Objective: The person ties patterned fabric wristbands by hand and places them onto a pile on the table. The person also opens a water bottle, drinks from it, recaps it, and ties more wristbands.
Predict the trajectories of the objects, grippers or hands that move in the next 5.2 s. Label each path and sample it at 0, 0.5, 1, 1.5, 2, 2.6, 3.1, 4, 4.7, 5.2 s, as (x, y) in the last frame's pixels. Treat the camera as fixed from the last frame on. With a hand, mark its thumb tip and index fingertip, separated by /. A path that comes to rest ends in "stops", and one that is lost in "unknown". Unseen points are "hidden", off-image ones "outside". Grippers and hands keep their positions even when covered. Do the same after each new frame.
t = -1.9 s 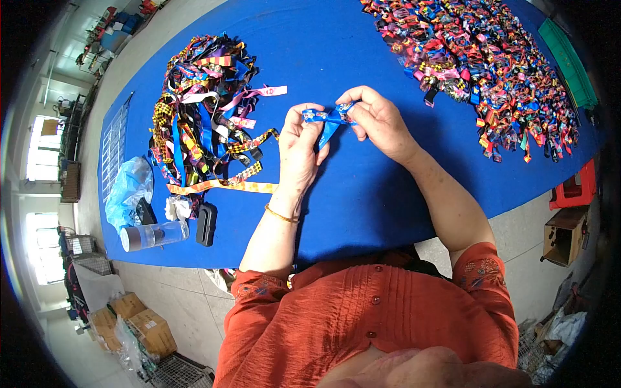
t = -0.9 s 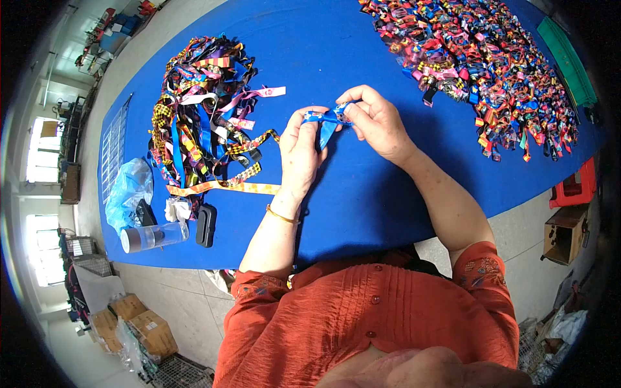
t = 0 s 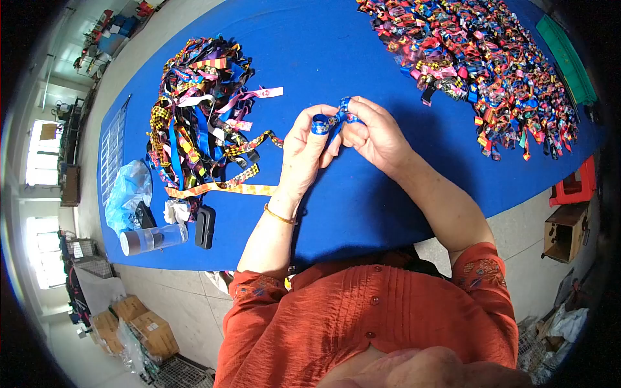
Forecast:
blue patterned fabric wristband: (335, 117) (342, 121) (338, 113) (337, 117) (337, 120) (328, 107) (325, 114) (339, 126) stops
left hand: (320, 120)/(334, 110) (336, 133)/(345, 134) (330, 120)/(333, 118) (333, 125)/(334, 127) (333, 125)/(332, 125) (322, 120)/(311, 110) (312, 113)/(325, 113) (332, 126)/(329, 118) (332, 131)/(330, 122) (323, 130)/(321, 123)
right hand: (351, 100)/(353, 112) (347, 102)/(345, 109) (345, 102)/(338, 103) (343, 109)/(333, 106) (345, 108)/(338, 107) (341, 111)/(341, 106) (343, 112)/(343, 101) (341, 115)/(343, 117) (344, 122)/(347, 125) (345, 118)/(347, 121)

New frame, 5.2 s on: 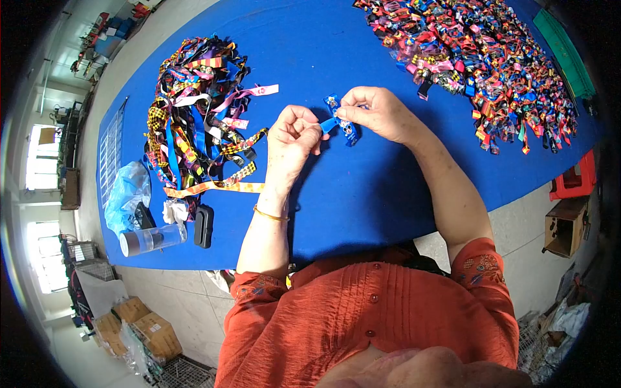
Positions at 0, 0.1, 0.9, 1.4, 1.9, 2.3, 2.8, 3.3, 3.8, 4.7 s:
blue patterned fabric wristband: (338, 122) (338, 122) (330, 122) (329, 119) (325, 120) (329, 125) (329, 121) (328, 116) (329, 118) (319, 117)
left hand: (319, 126)/(316, 119) (320, 125)/(316, 117) (316, 115)/(317, 117) (317, 115)/(317, 119) (314, 113)/(317, 119) (323, 118)/(322, 121) (318, 115)/(319, 122) (332, 120)/(330, 116) (325, 119)/(322, 115) (330, 119)/(333, 119)
right hand: (340, 114)/(342, 116) (340, 113)/(341, 115) (342, 117)/(333, 108) (348, 124)/(328, 101) (348, 115)/(337, 108) (342, 122)/(339, 112) (343, 114)/(341, 103) (341, 112)/(337, 97) (334, 121)/(330, 105) (343, 117)/(344, 120)

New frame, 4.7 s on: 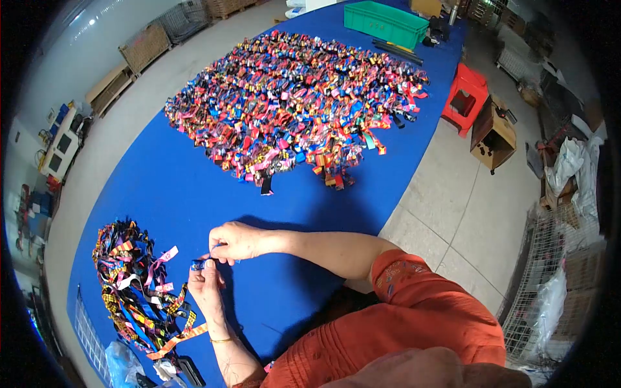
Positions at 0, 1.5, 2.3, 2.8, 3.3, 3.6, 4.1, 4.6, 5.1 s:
blue patterned fabric wristband: (202, 263) (210, 257) (212, 260) (218, 261) (220, 260) (212, 257) stops
left hand: (208, 260)/(212, 258) (215, 259)/(222, 268) (204, 260)/(209, 270) (220, 260)/(222, 271) (216, 261)/(222, 269) (215, 260)/(219, 273) (216, 258)/(220, 272) (218, 258)/(222, 272) (206, 259)/(212, 268)
right hand: (215, 254)/(219, 254) (207, 250)/(214, 247) (206, 246)/(210, 251) (212, 255)/(215, 255) (214, 250)/(216, 248) (214, 253)/(218, 247) (211, 250)/(217, 244) (211, 251)/(216, 243) (206, 239)/(211, 242)

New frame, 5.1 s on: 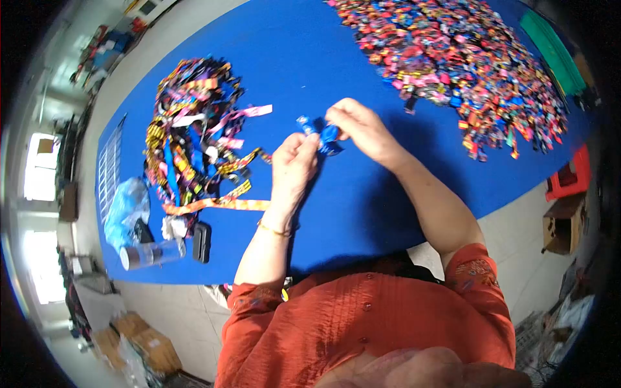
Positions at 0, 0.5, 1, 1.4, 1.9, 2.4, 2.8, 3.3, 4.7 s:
blue patterned fabric wristband: (323, 136) (319, 134) (318, 125) (312, 133) (322, 139) (334, 152) (325, 147) (324, 140) (319, 136)
left hand: (314, 136)/(314, 149) (310, 136)/(315, 150) (307, 135)/(301, 128) (305, 137)/(313, 132) (312, 138)/(314, 136) (327, 146)/(323, 146) (317, 141)/(317, 142) (318, 140)/(313, 139) (316, 139)/(317, 132)
right hand: (329, 114)/(329, 121) (325, 127)/(325, 122) (325, 130)/(325, 121) (328, 125)/(323, 121) (324, 128)/(323, 130) (323, 136)/(323, 136) (326, 137)/(326, 131) (326, 138)/(325, 133) (329, 139)/(331, 137)

